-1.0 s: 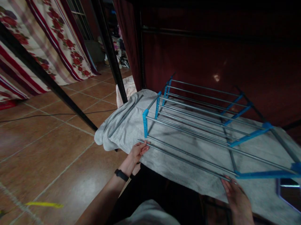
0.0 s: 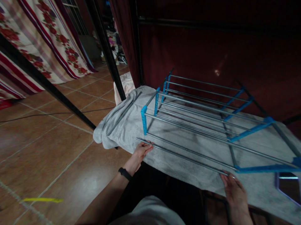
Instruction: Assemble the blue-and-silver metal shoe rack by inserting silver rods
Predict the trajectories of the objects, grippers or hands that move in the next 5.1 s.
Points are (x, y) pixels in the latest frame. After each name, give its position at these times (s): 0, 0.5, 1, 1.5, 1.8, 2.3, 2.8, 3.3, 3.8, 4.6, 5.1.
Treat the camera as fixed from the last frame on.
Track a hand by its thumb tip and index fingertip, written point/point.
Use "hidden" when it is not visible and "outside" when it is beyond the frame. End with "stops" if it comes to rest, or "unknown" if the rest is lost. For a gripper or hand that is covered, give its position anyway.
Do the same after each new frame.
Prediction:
right hand: (229, 176)/(231, 177) (229, 175)/(231, 176) (230, 172)/(232, 174) (230, 172)/(233, 174) (231, 172)/(232, 173) (231, 172)/(233, 173) (232, 173)/(231, 173) (228, 174)/(230, 174) (227, 174)/(231, 176) (220, 167)/(221, 167) (209, 163)/(211, 164)

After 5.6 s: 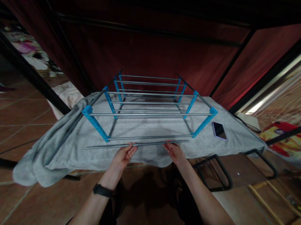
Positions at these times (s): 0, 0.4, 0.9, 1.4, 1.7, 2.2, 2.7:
silver metal rod: (140, 144) (136, 144) (129, 145) (130, 145) (134, 144) (144, 144) (147, 144)
left hand: (132, 147)/(130, 144) (130, 146)/(129, 144) (126, 146)/(123, 144) (127, 145)/(123, 145) (121, 144)/(119, 144) (108, 145)/(107, 144) (100, 145)/(101, 145)
right hand: (167, 143)/(170, 142) (167, 141)/(169, 141) (174, 141)/(176, 141) (174, 142)/(176, 140) (177, 143)/(178, 140) (184, 141)/(186, 140) (186, 140)/(188, 141)

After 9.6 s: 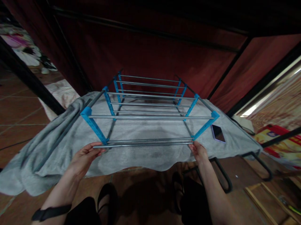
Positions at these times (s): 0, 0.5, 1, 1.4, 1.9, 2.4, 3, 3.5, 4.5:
silver metal rod: (147, 144) (146, 146) (148, 147) (147, 148) (144, 149) (145, 148) (140, 148) stops
left hand: (102, 150)/(101, 144) (109, 149)/(109, 146) (122, 151)/(121, 149) (130, 151)/(127, 149) (132, 151)/(130, 150) (133, 151)/(131, 150) (134, 151)/(134, 149) (131, 150)/(131, 150) (136, 150)/(132, 150)
right hand: (194, 143)/(195, 142) (190, 143)/(192, 144) (184, 142)/(188, 145) (182, 143)/(186, 145) (180, 143)/(183, 146) (178, 145)/(181, 145) (174, 145)/(177, 145) (185, 143)/(184, 143) (183, 148)/(185, 145)

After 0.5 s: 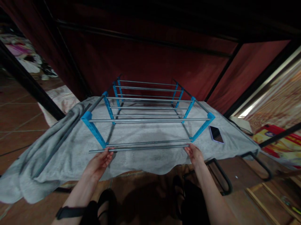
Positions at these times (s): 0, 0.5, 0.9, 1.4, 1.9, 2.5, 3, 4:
silver metal rod: (145, 148) (147, 149) (146, 150) (144, 151) (144, 150) (139, 151) stops
left hand: (109, 152)/(109, 149) (121, 154)/(121, 152) (129, 153)/(127, 152) (132, 153)/(129, 153) (132, 153)/(131, 152) (134, 154)/(133, 152) (131, 152)/(131, 152) (136, 153)/(132, 152)
right hand: (189, 144)/(191, 145) (183, 144)/(187, 146) (181, 145)/(185, 147) (179, 145)/(182, 147) (177, 146)/(180, 146) (173, 147)/(176, 147) (183, 145)/(182, 144) (182, 149)/(183, 146)

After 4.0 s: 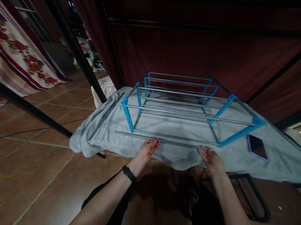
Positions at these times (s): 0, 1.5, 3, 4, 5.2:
silver metal rod: (161, 141) (154, 140) (168, 142) (171, 143) (142, 131)
left hand: (157, 141)/(154, 140) (161, 142)/(158, 140) (142, 137)/(139, 135) (142, 136)/(141, 137) (159, 142)/(157, 130)
right hand: (206, 151)/(208, 148) (197, 147)/(201, 147) (215, 151)/(217, 151) (216, 150)/(220, 153) (175, 159)/(173, 155)

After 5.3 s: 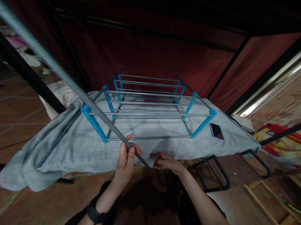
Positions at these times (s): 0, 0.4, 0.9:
silver metal rod: (115, 131) (162, 139) (155, 148)
left hand: (134, 148)/(132, 137) (149, 157)/(150, 149) (145, 156)/(148, 152)
right hand: (154, 162)/(152, 157) (168, 147)/(164, 143) (186, 139)/(185, 136)

